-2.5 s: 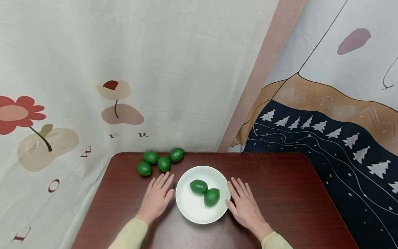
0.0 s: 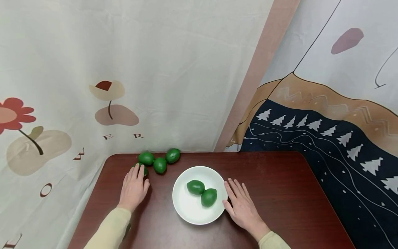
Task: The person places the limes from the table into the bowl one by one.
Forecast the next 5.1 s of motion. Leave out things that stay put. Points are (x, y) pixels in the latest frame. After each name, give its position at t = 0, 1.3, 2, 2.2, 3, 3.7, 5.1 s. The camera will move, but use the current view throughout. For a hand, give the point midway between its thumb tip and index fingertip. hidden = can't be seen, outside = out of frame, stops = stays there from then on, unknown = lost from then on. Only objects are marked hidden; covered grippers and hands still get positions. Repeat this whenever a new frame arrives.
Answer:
green lime: (142, 170) (142, 170) (141, 169) (141, 169) (141, 171) (142, 177) (150, 182)
left hand: (139, 173) (135, 167) (136, 166) (136, 166) (135, 169) (136, 174) (145, 180)

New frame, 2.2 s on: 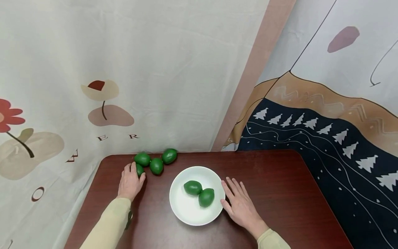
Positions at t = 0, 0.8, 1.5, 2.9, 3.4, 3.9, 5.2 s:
green lime: (137, 170) (137, 173) (138, 178) (146, 184) (152, 184) (156, 184) (171, 189)
left hand: (132, 168) (131, 170) (132, 176) (142, 181) (148, 181) (153, 182) (169, 188)

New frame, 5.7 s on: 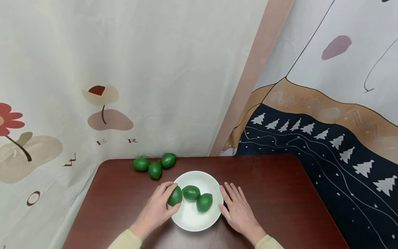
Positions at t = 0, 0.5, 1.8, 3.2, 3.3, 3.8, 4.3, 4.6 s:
green lime: (175, 196) (179, 199) (184, 204) stops
left hand: (173, 195) (177, 199) (181, 203) (181, 202) (181, 201) stops

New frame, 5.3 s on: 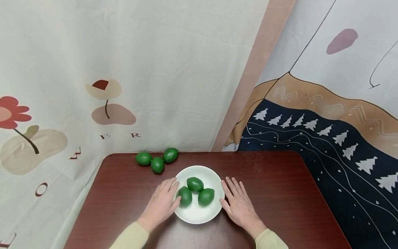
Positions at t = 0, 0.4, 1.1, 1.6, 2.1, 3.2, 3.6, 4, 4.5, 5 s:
left hand: (173, 190) (170, 188) (162, 183) (156, 180) (154, 175) (151, 169) (150, 167) (151, 165) (153, 163) (154, 164)

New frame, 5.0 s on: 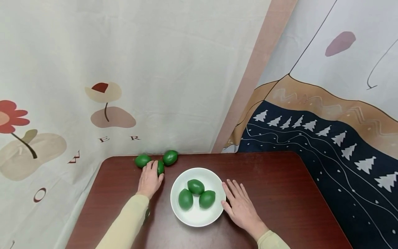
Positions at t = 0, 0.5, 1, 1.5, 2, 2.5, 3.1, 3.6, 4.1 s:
green lime: (159, 167) (158, 170) (157, 172) (155, 175) (155, 178) (157, 180) (159, 180) stops
left hand: (154, 167) (152, 169) (150, 171) (149, 173) (149, 177) (151, 178) (154, 180) stops

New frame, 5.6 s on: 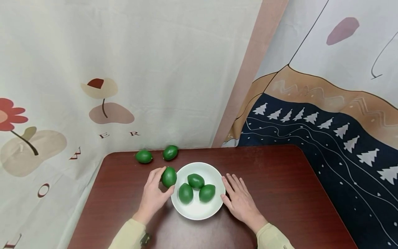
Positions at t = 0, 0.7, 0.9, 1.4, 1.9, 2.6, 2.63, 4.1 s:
green lime: (169, 177) (175, 180) (178, 181) (181, 183) (186, 187) (192, 193) (193, 193) (199, 198)
left hand: (164, 177) (171, 180) (173, 181) (177, 184) (182, 188) (188, 193) (188, 194) (195, 199)

